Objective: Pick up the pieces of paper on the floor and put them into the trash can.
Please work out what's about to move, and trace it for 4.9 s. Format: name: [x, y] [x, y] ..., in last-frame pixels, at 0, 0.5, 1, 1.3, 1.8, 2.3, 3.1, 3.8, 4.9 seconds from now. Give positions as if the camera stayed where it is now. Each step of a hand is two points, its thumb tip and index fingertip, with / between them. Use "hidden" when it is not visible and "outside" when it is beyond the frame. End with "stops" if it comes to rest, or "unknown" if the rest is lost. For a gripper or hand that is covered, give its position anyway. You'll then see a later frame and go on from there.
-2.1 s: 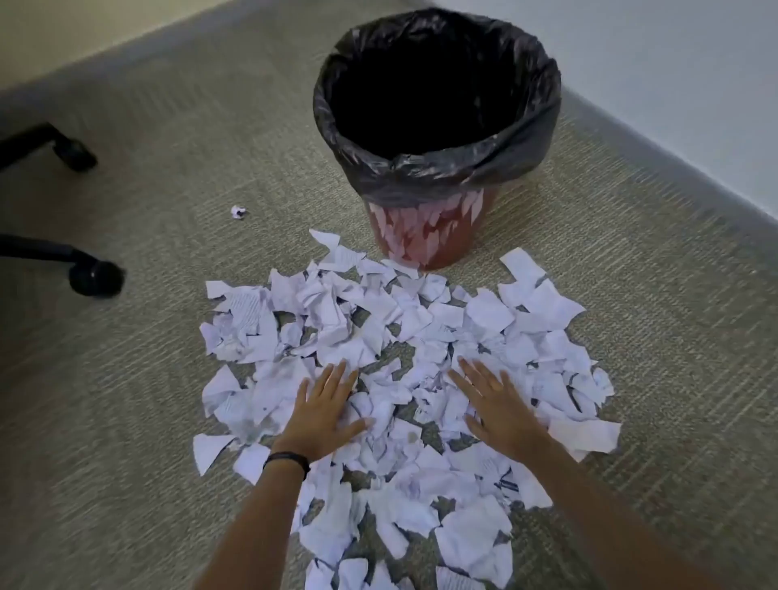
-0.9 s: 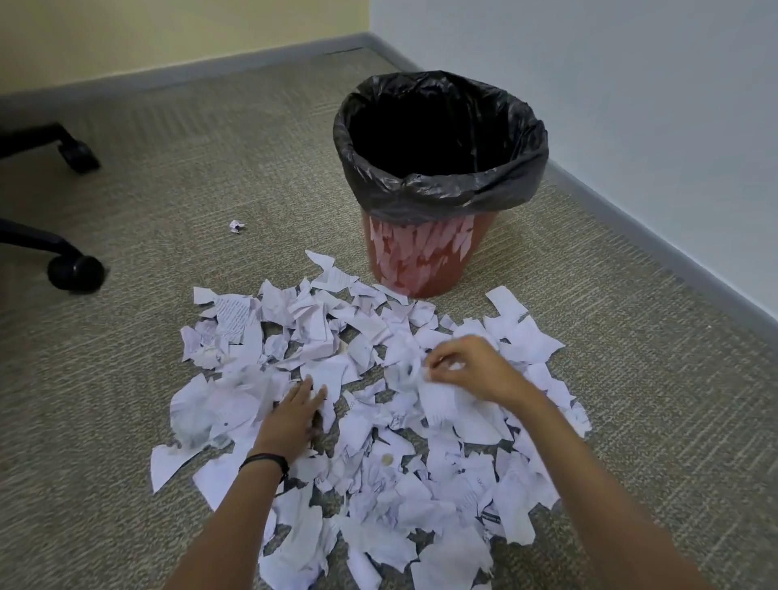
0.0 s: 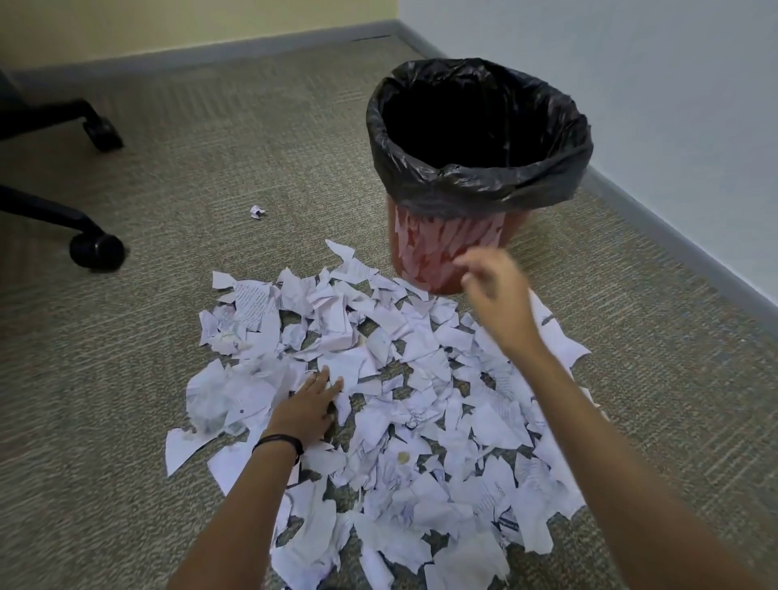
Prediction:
bunch of white paper scraps: hidden hidden [338, 434] [344, 440] [352, 413] [451, 153] hidden hidden hidden
bunch of white paper scraps: hidden [419, 404] [419, 404] [420, 423] [452, 381] [530, 154] hidden hidden hidden
bunch of white paper scraps: hidden hidden hidden hidden hidden [386, 428] [386, 428] [386, 428] [378, 356]
bunch of white paper scraps: hidden hidden hidden hidden hidden [523, 419] [523, 419] [523, 419] [468, 358]
left hand: [330, 404]/[344, 367] [330, 404]/[339, 364] [340, 417]/[337, 375] [311, 458]/[345, 418] [351, 413]/[367, 390] [430, 156]/[445, 154] [453, 141]/[472, 139] [381, 434]/[377, 378] [371, 353]/[369, 361]
right hand: [468, 277]/[456, 259] [406, 409]/[414, 359] [426, 408]/[420, 384] [418, 442]/[415, 408] [452, 398]/[448, 383] [523, 152]/[526, 151] [570, 159]/[570, 130] [480, 410]/[500, 376] [453, 345]/[456, 333]

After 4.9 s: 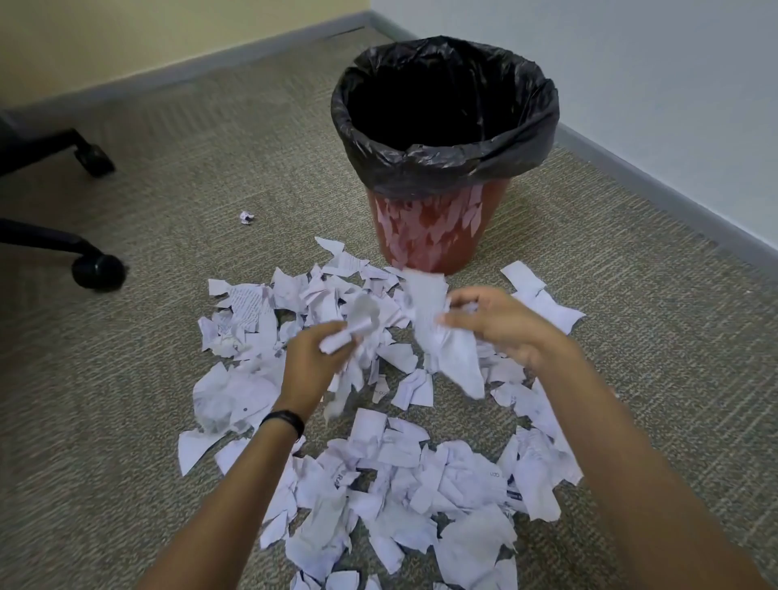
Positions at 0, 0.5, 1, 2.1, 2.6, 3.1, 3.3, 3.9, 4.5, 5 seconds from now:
bunch of white paper scraps: [356, 338] [382, 62] [428, 133] hidden hidden hidden hidden hidden hidden hidden
bunch of white paper scraps: [442, 331] [489, 56] hidden hidden hidden hidden hidden hidden hidden hidden
bunch of white paper scraps: [359, 448] [359, 448] [359, 448] [335, 466] [338, 473] [334, 353] [326, 241] hidden hidden hidden
bunch of white paper scraps: [401, 448] [401, 448] [401, 448] [369, 451] [370, 458] [390, 339] [418, 230] [446, 129] hidden hidden
left hand: [359, 339]/[357, 347] [388, 110]/[389, 112] [359, 22]/[384, 57] [317, 487]/[334, 418] [312, 478]/[330, 450] [342, 374]/[340, 376] [337, 267]/[341, 257] [382, 78]/[393, 80] [334, 350]/[340, 325] [350, 392]/[350, 338]
right hand: [433, 322]/[435, 310] [480, 79]/[480, 67] [499, 124]/[503, 77] [385, 458]/[363, 432] [370, 456]/[365, 434] [395, 336]/[394, 315] [427, 243]/[430, 227] [477, 99]/[487, 71] [439, 338]/[434, 319] [450, 372]/[450, 322]

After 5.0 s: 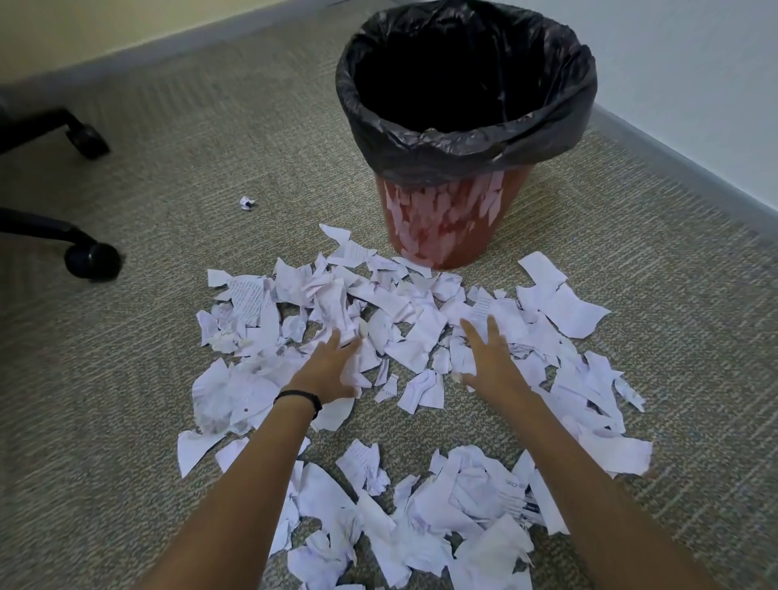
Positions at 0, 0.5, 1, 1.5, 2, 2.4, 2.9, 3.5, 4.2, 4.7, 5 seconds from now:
bunch of white paper scraps: [353, 349] [352, 350] [346, 337] [417, 74] hidden hidden hidden hidden hidden hidden hidden
bunch of white paper scraps: [468, 356] [473, 357] [484, 354] [539, 64] hidden hidden hidden hidden hidden hidden hidden
bunch of white paper scraps: hidden hidden hidden hidden [410, 347] [410, 347] [410, 347] [406, 346] [373, 327] [441, 80] [451, 107]
bunch of white paper scraps: hidden hidden hidden hidden hidden hidden [504, 343] [498, 348] [461, 362] [516, 110] [501, 121]
left hand: [357, 391]/[357, 334] [343, 373]/[361, 342] [336, 347]/[341, 347] [398, 98]/[410, 96] [378, 168]/[403, 163] [382, 324]/[382, 297] [420, 364]/[417, 323] [395, 351]/[411, 336] [379, 326]/[378, 304] [408, 88]/[413, 69] [472, 99]/[432, 65]
right hand: [463, 372]/[464, 319] [484, 373]/[465, 332] [490, 361]/[480, 353] [507, 72]/[512, 65] [507, 143]/[518, 69] [473, 309]/[472, 278] [490, 354]/[478, 315] [515, 354]/[502, 347] [474, 371]/[461, 366] [519, 111]/[511, 91] [512, 130]/[541, 67]

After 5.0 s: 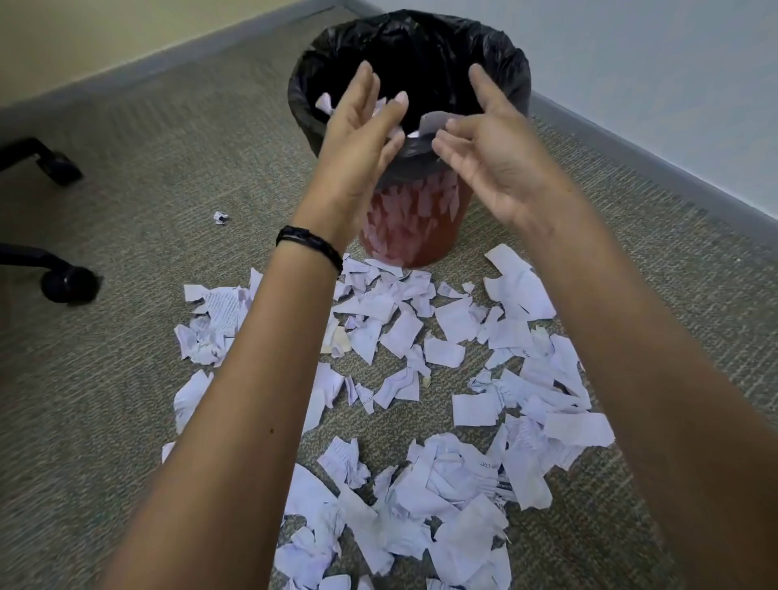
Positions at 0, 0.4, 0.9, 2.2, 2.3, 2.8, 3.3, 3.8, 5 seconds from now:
bunch of white paper scraps: [423, 343] [423, 343] [423, 343] [424, 337] [430, 309] [374, 99] hidden hidden hidden
bunch of white paper scraps: [520, 392] [520, 392] [530, 398] [514, 404] [524, 383] [520, 155] [426, 116] hidden hidden
bunch of white paper scraps: [450, 480] [450, 480] [450, 480] [450, 480] [450, 480] [450, 480] [450, 480] [450, 480] [464, 436]
left hand: [400, 106]/[366, 77] [398, 259]/[414, 244] [424, 378]/[460, 341] [426, 343]/[425, 333] [435, 317]/[434, 307] [379, 110]/[393, 113] [388, 141]/[386, 118] [389, 183]/[385, 143] outside
right hand: [443, 132]/[467, 73] [516, 284]/[502, 280] [504, 417]/[509, 359] [489, 407]/[482, 386] [494, 378]/[485, 355] [534, 122]/[504, 128] [454, 83]/[451, 64] [428, 245]/[409, 225] [467, 481]/[461, 464]

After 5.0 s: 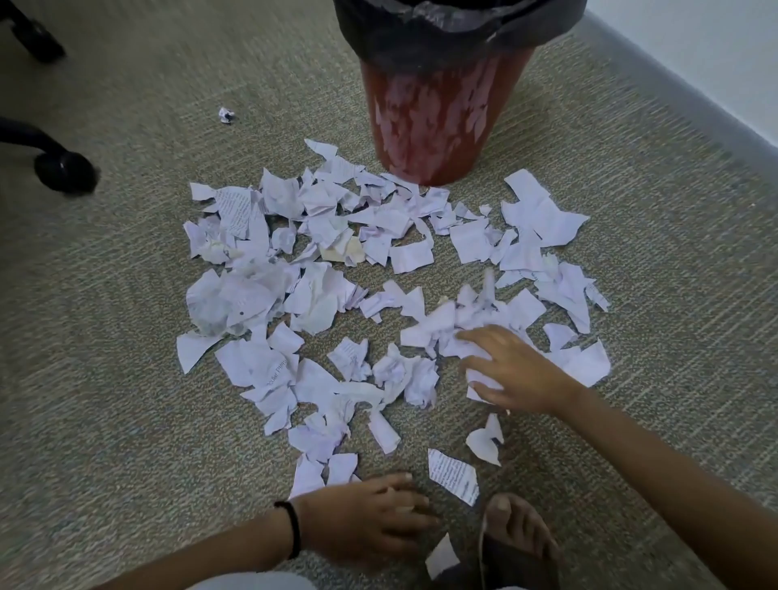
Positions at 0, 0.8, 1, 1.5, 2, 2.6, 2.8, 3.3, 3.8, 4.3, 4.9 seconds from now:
bunch of white paper scraps: [320, 408] [320, 408] [320, 408] [320, 408] [304, 384] [318, 354] [325, 275] outside hidden hidden hidden
bunch of white paper scraps: [474, 341] [504, 312] [508, 324] [497, 317] [490, 322] [466, 315] [474, 259] outside hidden hidden hidden
creased white paper scrap: hidden hidden [346, 487] [333, 455] [302, 479] stops
triangular paper scrap: [442, 557] [389, 519] [390, 500] [390, 500] [390, 500] [390, 500] [390, 500] [390, 500] [390, 500] [390, 505] hidden
left hand: [393, 550]/[409, 536] [430, 487]/[437, 493] [397, 417]/[398, 411] [338, 504]/[368, 502] [305, 449]/[327, 372] [326, 356]/[331, 342] [341, 271]/[335, 282] outside [377, 246]/[383, 220] [336, 452]/[353, 410] [328, 450]/[330, 435]
right hand: [471, 381]/[466, 367] [508, 366]/[486, 338] [466, 398]/[443, 373] [526, 371]/[475, 338] [504, 336]/[485, 302] [472, 309]/[473, 291] [474, 254]/[472, 242] outside [477, 202]/[465, 192] [380, 496]/[363, 475] [376, 406]/[372, 395]

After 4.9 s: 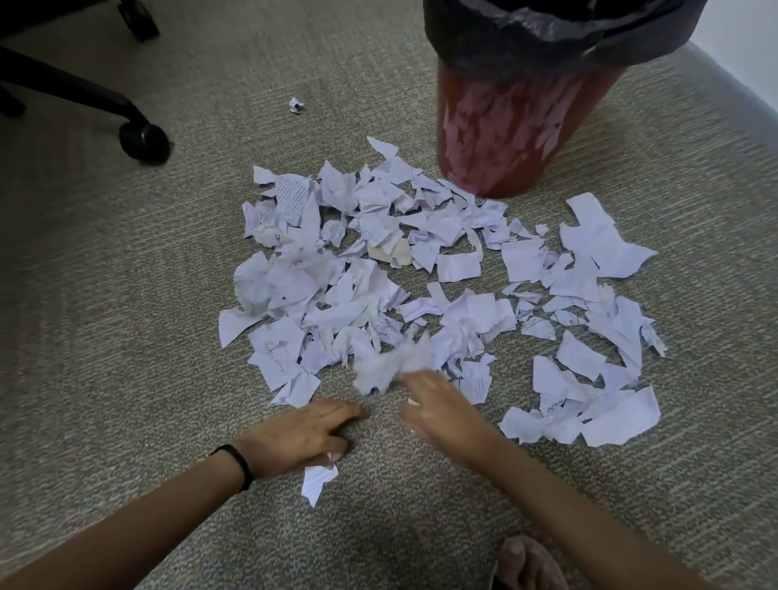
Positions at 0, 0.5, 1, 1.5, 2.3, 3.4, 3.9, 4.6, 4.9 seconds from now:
creased white paper scrap: [319, 482] [319, 482] [318, 481] [447, 199] hidden hidden hidden hidden hidden
bunch of white paper scraps: [474, 319] [476, 324] [476, 329] [596, 146] hidden hidden hidden hidden hidden
bunch of white paper scraps: [391, 365] [425, 325] [425, 325] [425, 325] [425, 325] [477, 182] outside hidden hidden
bunch of white paper scraps: hidden hidden hidden [484, 322] [484, 322] [565, 181] outside outside hidden
left hand: [349, 448]/[352, 433] [363, 465]/[363, 430] [343, 466]/[331, 457] [438, 199]/[438, 221] [454, 361]/[437, 303] [483, 206]/[496, 175] outside [465, 77]/[500, 53] [381, 300]/[371, 247]
right hand: [402, 413]/[399, 400] [472, 340]/[476, 337] [474, 342]/[473, 331] [579, 140]/[589, 122] [476, 286]/[485, 244] [545, 194]/[551, 168] [599, 2]/outside [636, 22]/outside [517, 222]/[536, 188]

